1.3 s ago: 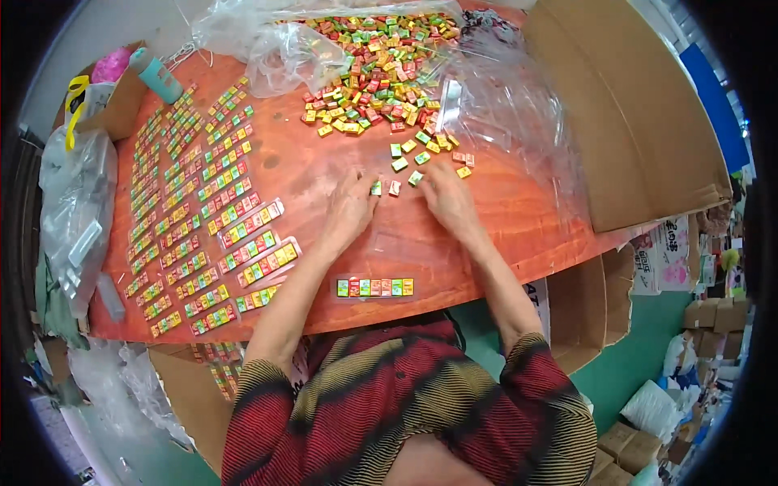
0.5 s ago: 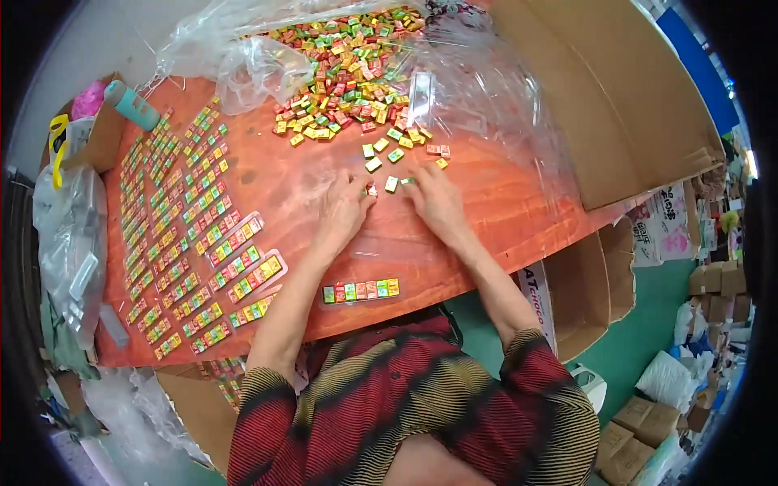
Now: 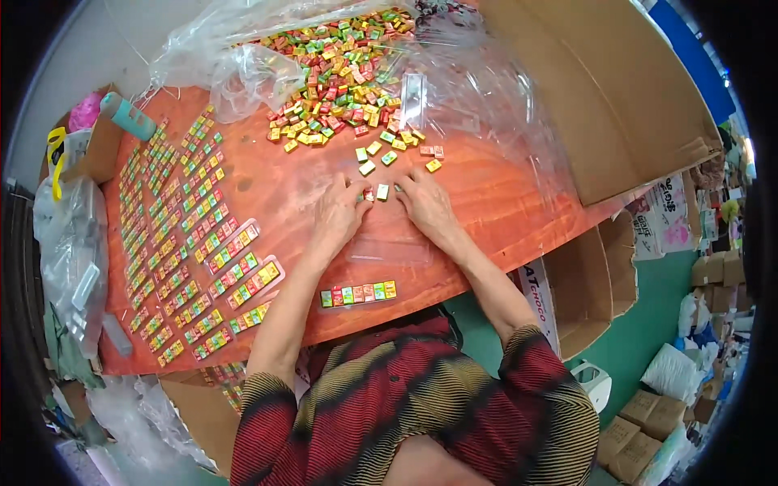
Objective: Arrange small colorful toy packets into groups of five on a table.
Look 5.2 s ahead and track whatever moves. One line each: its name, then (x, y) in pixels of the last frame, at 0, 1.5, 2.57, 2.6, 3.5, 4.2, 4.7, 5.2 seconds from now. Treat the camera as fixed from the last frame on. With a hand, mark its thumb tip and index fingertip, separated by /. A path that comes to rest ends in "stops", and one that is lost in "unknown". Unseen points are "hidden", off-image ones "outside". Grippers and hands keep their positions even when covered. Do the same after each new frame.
clear plastic tray: (389, 252) (389, 252) (389, 252) (389, 252) (389, 252) (381, 249) (381, 246) (372, 244)
row of colorful toy packets: (379, 192) (381, 194) (390, 202) (389, 202) (388, 250) (378, 251) (380, 247) (371, 246)
left hand: (370, 205)/(369, 188) (369, 206)/(369, 189) (379, 217)/(383, 197) (378, 216)/(381, 196) (374, 266)/(372, 240) (364, 273)/(356, 244) (382, 313)/(366, 279) (381, 313)/(363, 275)
right hand: (401, 197)/(399, 179) (434, 194)/(431, 176) (413, 213)/(410, 190) (411, 213)/(408, 188) (419, 260)/(411, 242) (385, 286)/(380, 241) (372, 287)/(368, 248) (372, 282)/(368, 242)

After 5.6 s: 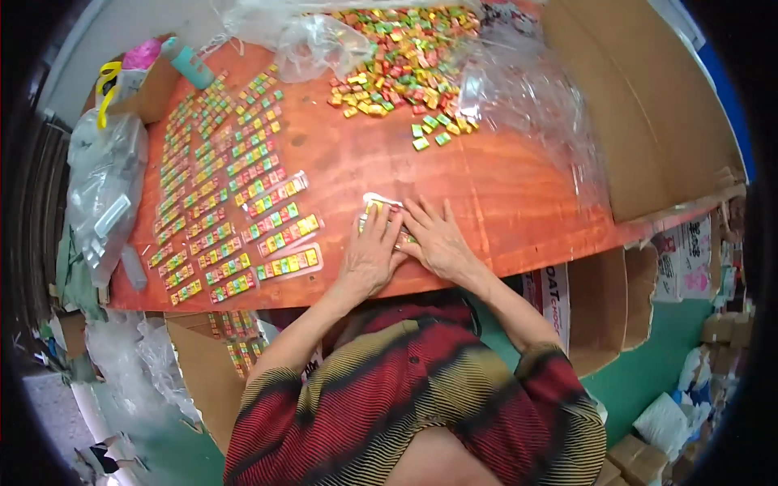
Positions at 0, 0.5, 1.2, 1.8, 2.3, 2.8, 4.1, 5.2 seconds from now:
clear tray filled with colorful packets: (387, 233) (384, 223) (330, 156) (318, 140) (302, 135) (310, 127) (307, 115) (307, 115)
clear plastic tray: (396, 213) (396, 202) (357, 144) (335, 132) (324, 127) (326, 115) (313, 99) (313, 99)
row of colorful toy packets: (396, 214) (394, 204) (353, 141) (332, 126) (322, 122) (324, 112) (312, 99) (312, 99)
clear plastic tray: hidden hidden hidden hidden hidden hidden (472, 100) (409, 220)
left hand: (407, 256)/(400, 214) (404, 242)/(394, 202) (352, 178)/(353, 149) (356, 162)/(341, 135) (344, 152)/(329, 129) (345, 138)/(331, 119) (404, 171)/(389, 142) (397, 235)/(401, 218)
right hand: (403, 253)/(407, 212) (403, 249)/(410, 207) (359, 180)/(361, 151) (319, 114)/(317, 106) (372, 132)/(370, 127) (395, 106)/(393, 99) (458, 122)/(466, 110) (500, 146)/(500, 131)

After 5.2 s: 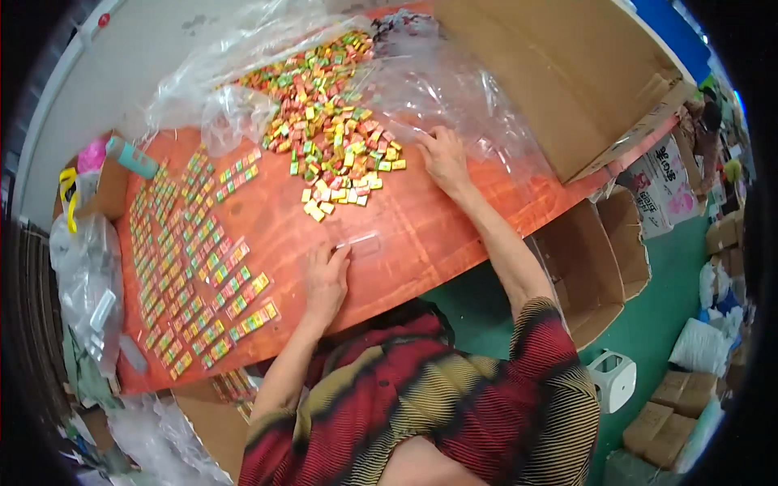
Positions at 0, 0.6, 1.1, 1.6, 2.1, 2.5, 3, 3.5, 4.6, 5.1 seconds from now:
clear plastic tray: (349, 250) (338, 263) (339, 277) (344, 279) (343, 279) (331, 285) (343, 276) stops
clear plastic tray: (419, 136) (401, 208) (399, 218) (398, 215) (388, 234) (388, 234) hidden hidden hidden hidden
left hand: (349, 266)/(348, 250) (342, 274)/(342, 255) (349, 285)/(351, 273) (359, 288)/(357, 276) (363, 288)/(360, 275) (351, 290)/(347, 281) (344, 237)/(337, 227) (336, 217)/(332, 202) (348, 222)/(336, 203) (348, 230)/(340, 214)
right hand: (424, 152)/(420, 138) (419, 225)/(422, 221) (415, 231)/(418, 229) (413, 226)/(418, 224) (406, 230)/(412, 224) (430, 226)/(425, 212) (389, 211)/(387, 198) (355, 183)/(346, 173) (372, 198)/(376, 191) (362, 209)/(356, 193)

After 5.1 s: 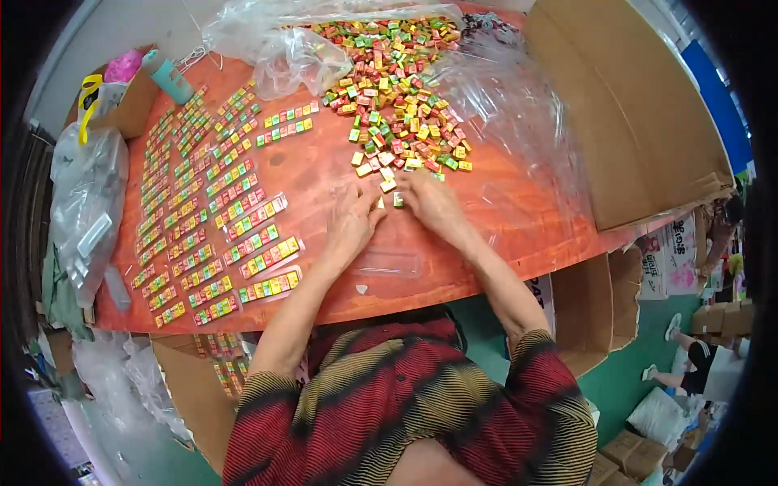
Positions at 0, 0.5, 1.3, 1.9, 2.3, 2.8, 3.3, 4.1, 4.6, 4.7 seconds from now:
row of colorful toy packets: (387, 200) (388, 202) (380, 203) (375, 205) (384, 200) (387, 202) (391, 200) (388, 207) (385, 235) (379, 255)
left hand: (384, 214)/(381, 196) (387, 214)/(386, 194) (382, 215)/(380, 197) (373, 215)/(370, 198) (378, 215)/(378, 196) (375, 218)/(375, 200) (379, 214)/(379, 197) (380, 221)/(387, 199) (378, 247)/(378, 226) (374, 267)/(370, 244)
right hand: (404, 196)/(403, 179) (420, 197)/(425, 191) (406, 164)/(414, 159) (395, 193)/(400, 192) (454, 207)/(456, 202) (417, 192)/(416, 181) (420, 192)/(422, 184) (408, 219)/(401, 196) (400, 242)/(400, 223) (400, 265)/(398, 243)

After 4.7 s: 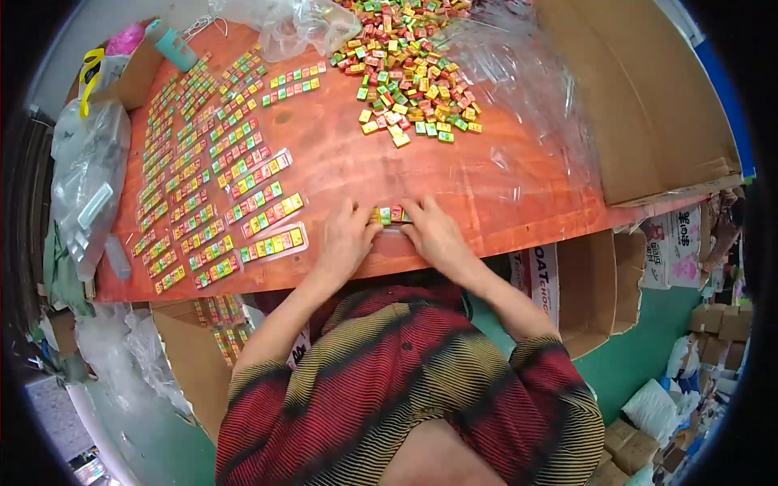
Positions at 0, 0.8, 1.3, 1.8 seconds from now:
clear plastic tray: (384, 225) (370, 224) stops
row of colorful toy packets: (387, 215) (373, 225) (371, 222) (369, 218)
left hand: (381, 228)/(378, 204) (390, 263)/(371, 215) (391, 261)/(373, 214) (391, 256)/(379, 212)
right hand: (407, 227)/(406, 204) (387, 282)/(405, 230) (391, 278)/(402, 224) (389, 277)/(392, 221)

